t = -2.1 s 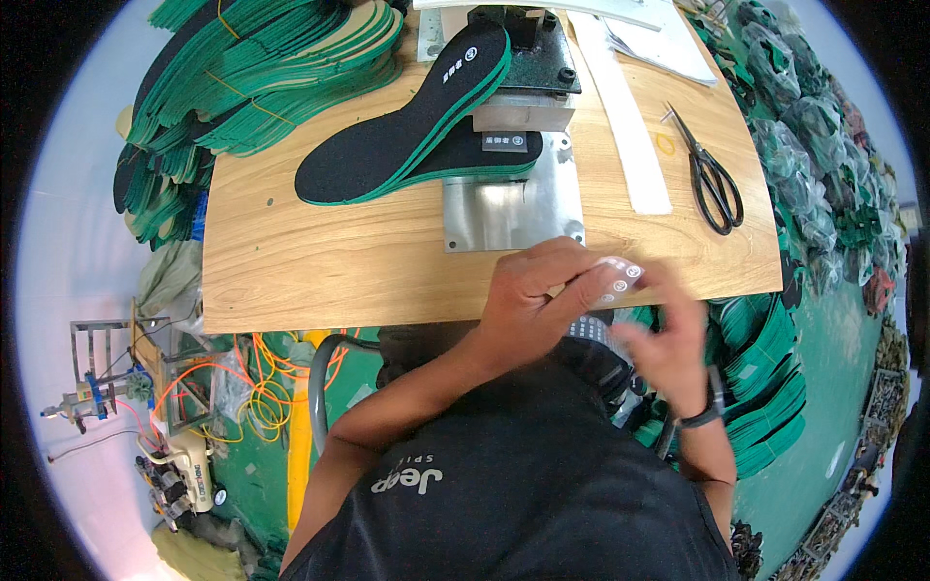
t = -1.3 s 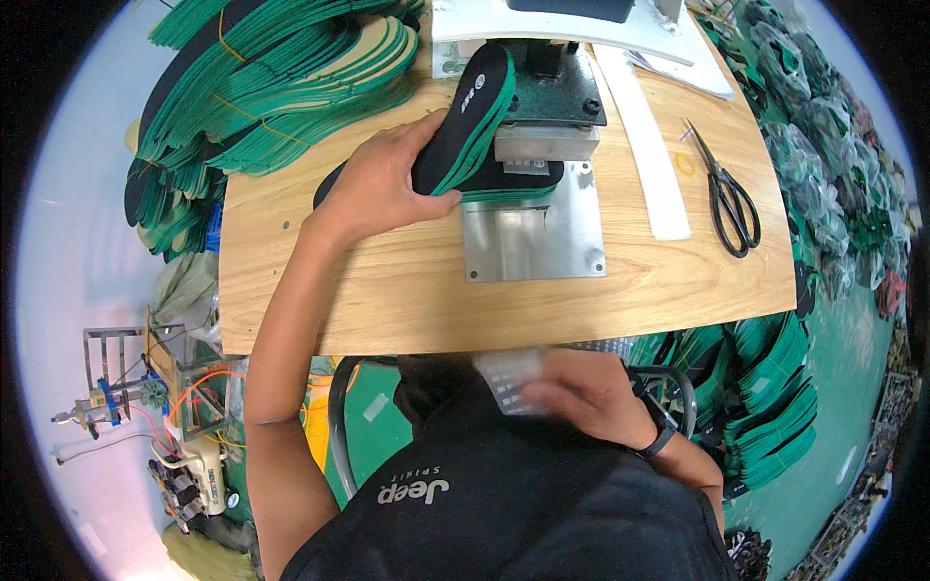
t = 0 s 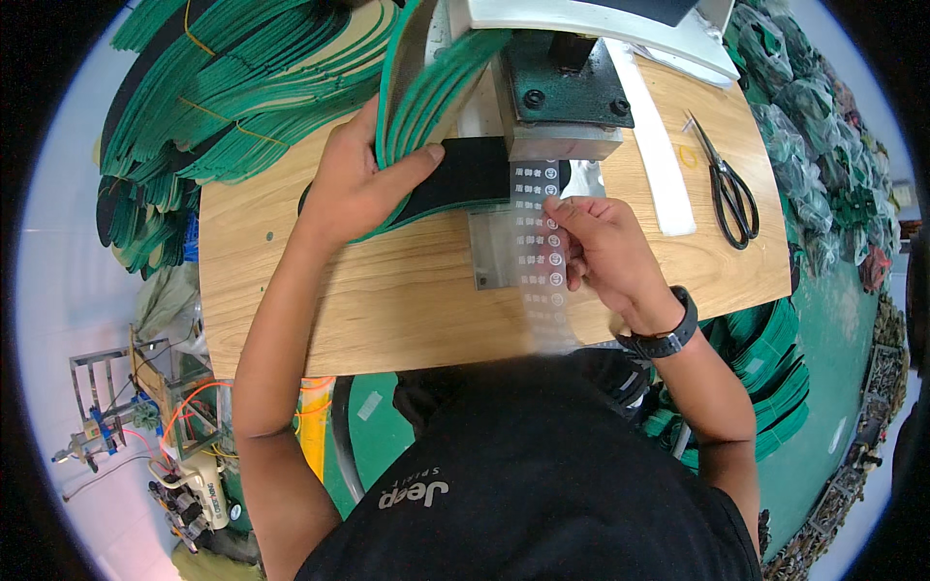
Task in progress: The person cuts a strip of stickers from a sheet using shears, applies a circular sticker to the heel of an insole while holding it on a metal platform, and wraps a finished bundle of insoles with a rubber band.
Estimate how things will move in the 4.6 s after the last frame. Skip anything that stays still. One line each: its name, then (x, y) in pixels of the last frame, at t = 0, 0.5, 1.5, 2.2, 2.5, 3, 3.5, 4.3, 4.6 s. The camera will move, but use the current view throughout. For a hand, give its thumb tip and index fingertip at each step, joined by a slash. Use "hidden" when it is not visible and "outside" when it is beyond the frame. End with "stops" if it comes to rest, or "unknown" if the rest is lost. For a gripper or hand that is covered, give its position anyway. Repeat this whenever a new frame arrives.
stack of black and green insoles: (418, 160) (413, 164) (453, 164) (389, 169) (388, 172) (442, 163) stops
clear strip of logo stickers: (541, 250) (539, 253) (531, 276) (554, 256) (551, 258) (552, 268) (550, 257) (529, 278) (445, 435)
left hand: (431, 153)/(423, 112) (441, 150)/(430, 103) (460, 200)/(455, 108) (384, 149)/(387, 143) (389, 149)/(390, 141) (451, 200)/(436, 105) (451, 204)/(437, 111) (447, 204)/(427, 116) (442, 205)/(435, 105)
right hand: (551, 202)/(548, 234) (548, 206)/(543, 237) (545, 257)/(538, 279) (548, 193)/(553, 227) (549, 197)/(556, 230) (551, 193)/(551, 228) (557, 201)/(559, 235) (545, 270)/(546, 280) (514, 441)/(510, 429)

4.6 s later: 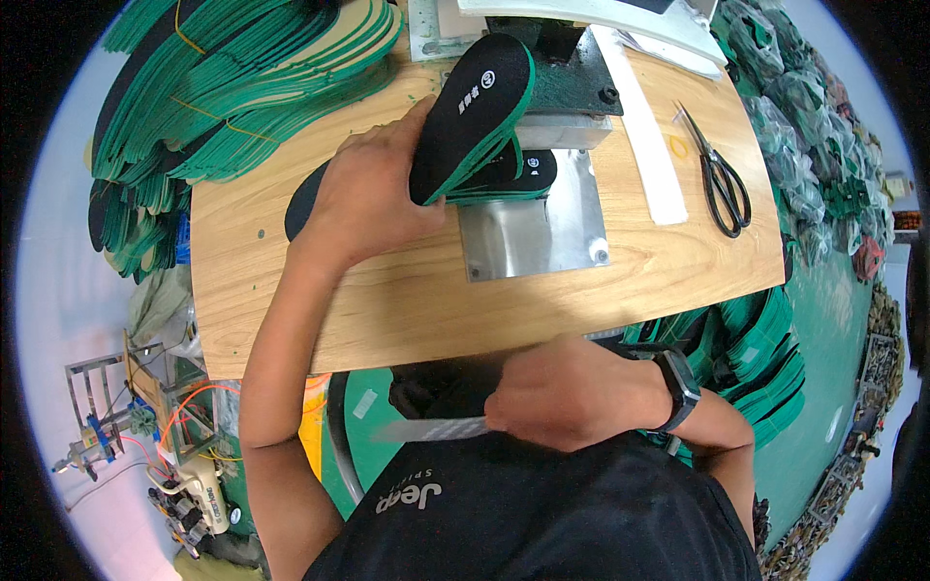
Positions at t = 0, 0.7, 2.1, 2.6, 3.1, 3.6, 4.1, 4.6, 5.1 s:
stack of black and green insoles: (436, 160) (428, 161) (416, 158) stops
clear strip of logo stickers: (443, 428) (433, 323) (487, 341) (541, 307) (576, 307) (584, 298) (617, 312) (586, 263) (606, 279)
black shears: (718, 174) (718, 174) (718, 174) (718, 174) (713, 166) (706, 282) (705, 273) (658, 367) (652, 356)
left hand: (435, 198)/(426, 98) (429, 194)/(418, 114) (427, 182)/(400, 92) (515, 319)/(519, 292) (556, 291)/(556, 282) (569, 268)/(569, 263) (597, 318)/(595, 308) (574, 263)/(570, 259) (591, 291)/(582, 284)
right hand: (512, 433)/(508, 420) (479, 342)/(471, 332) (535, 363)/(544, 358) (559, 341)/(553, 330) (721, 185)/(732, 163) (713, 303)/(699, 254) (665, 290)/(687, 237) (647, 440)/(641, 331) (639, 433)/(632, 327)

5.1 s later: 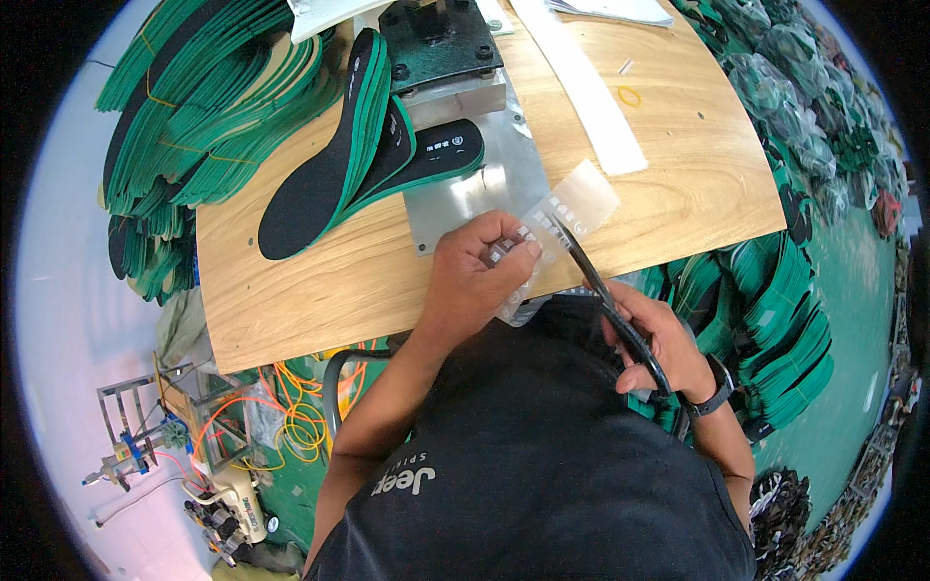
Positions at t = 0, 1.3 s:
left hand: (533, 250)/(526, 244) (542, 245)/(546, 241)
right hand: (607, 399)/(595, 285) (608, 397)/(589, 303)

